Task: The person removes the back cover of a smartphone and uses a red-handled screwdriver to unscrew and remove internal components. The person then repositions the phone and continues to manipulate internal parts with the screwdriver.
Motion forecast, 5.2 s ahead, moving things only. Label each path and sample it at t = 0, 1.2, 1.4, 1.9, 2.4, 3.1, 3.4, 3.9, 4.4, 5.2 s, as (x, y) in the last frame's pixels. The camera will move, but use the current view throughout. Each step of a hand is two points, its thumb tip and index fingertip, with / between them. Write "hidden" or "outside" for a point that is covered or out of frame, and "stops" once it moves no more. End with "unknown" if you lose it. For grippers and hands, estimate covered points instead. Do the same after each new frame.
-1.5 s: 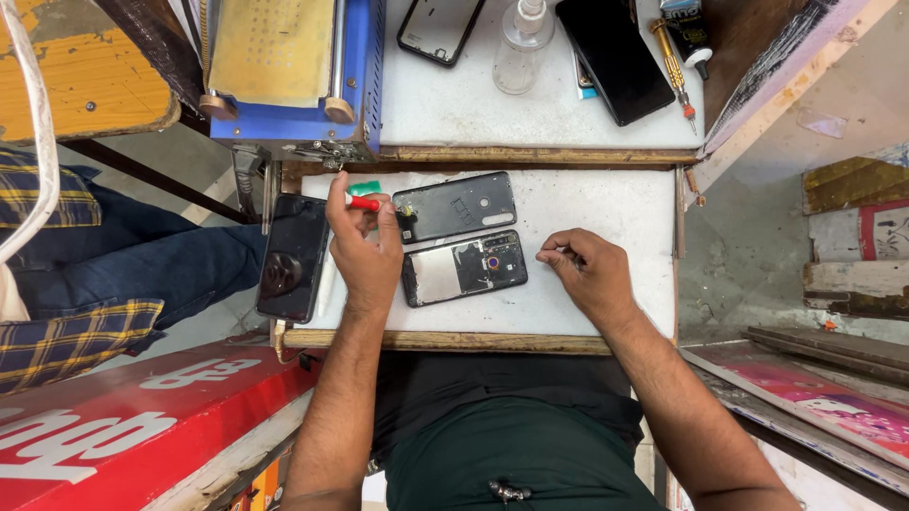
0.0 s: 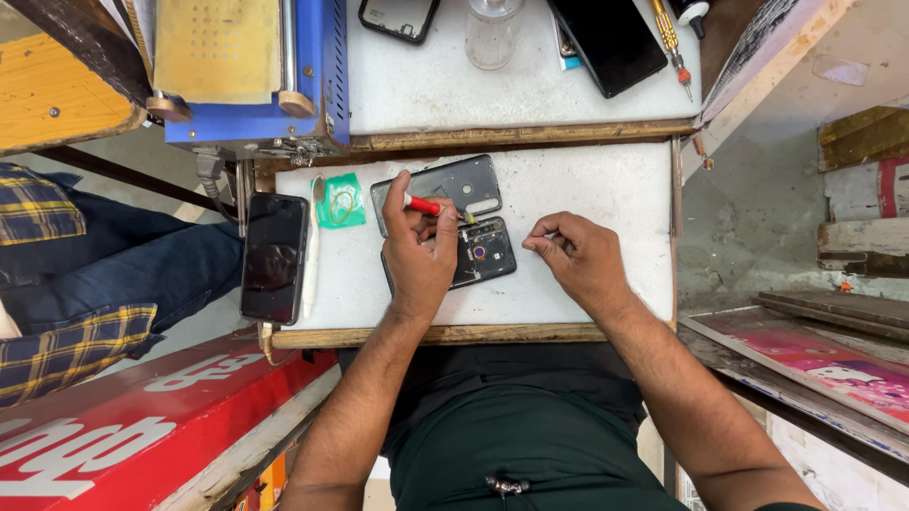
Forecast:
red-handled screwdriver: (428, 207) (445, 214) (437, 210) (448, 221) (427, 205) (431, 205) (417, 206) (423, 204) (430, 206) (439, 215)
left hand: (447, 212)/(408, 174) (459, 220)/(433, 185) (453, 216)/(419, 177) (463, 227)/(429, 184) (445, 211)/(405, 170) (447, 212)/(407, 171) (437, 212)/(393, 174) (443, 209)/(400, 173) (449, 212)/(409, 173) (456, 220)/(422, 188)
right hand: (524, 245)/(535, 237) (529, 236)/(535, 235) (525, 239)/(534, 235) (531, 234)/(533, 240) (521, 239)/(524, 230) (484, 255)/(491, 248) (483, 260)/(492, 252) (490, 246)/(500, 243) (489, 248)/(499, 243) (503, 235)/(509, 231)

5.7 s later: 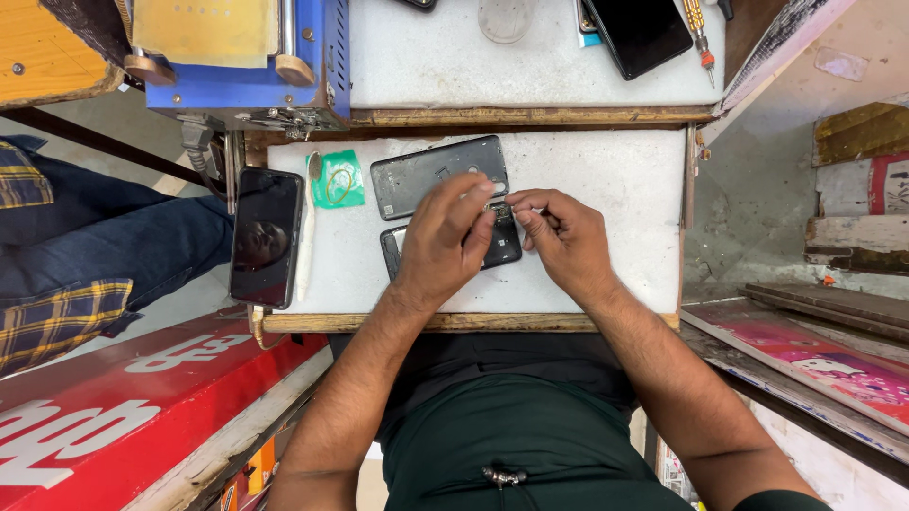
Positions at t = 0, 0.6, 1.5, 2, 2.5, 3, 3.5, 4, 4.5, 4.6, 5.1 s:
red-handled screwdriver: hidden hidden hidden hidden hidden (431, 199) (372, 225) (461, 232) (472, 238) (478, 240) (467, 239)
left hand: (490, 214)/(483, 186) (494, 208)/(517, 171) (493, 205)/(519, 175) (480, 211)/(515, 179) (498, 212)/(524, 183) (452, 207)/(416, 163) (398, 231)/(343, 194) (483, 237)/(446, 201) (495, 238)/(465, 210) (500, 240)/(473, 220) (495, 236)/(456, 220)
right hand: (519, 211)/(516, 209) (516, 217)/(514, 212) (509, 224)/(514, 214) (510, 222)/(512, 211) (524, 212)/(529, 209) (509, 224)/(514, 214) (507, 226)/(511, 215) (507, 239)/(510, 229) (508, 238)/(508, 228) (507, 239)/(507, 226) (499, 244)/(501, 212)

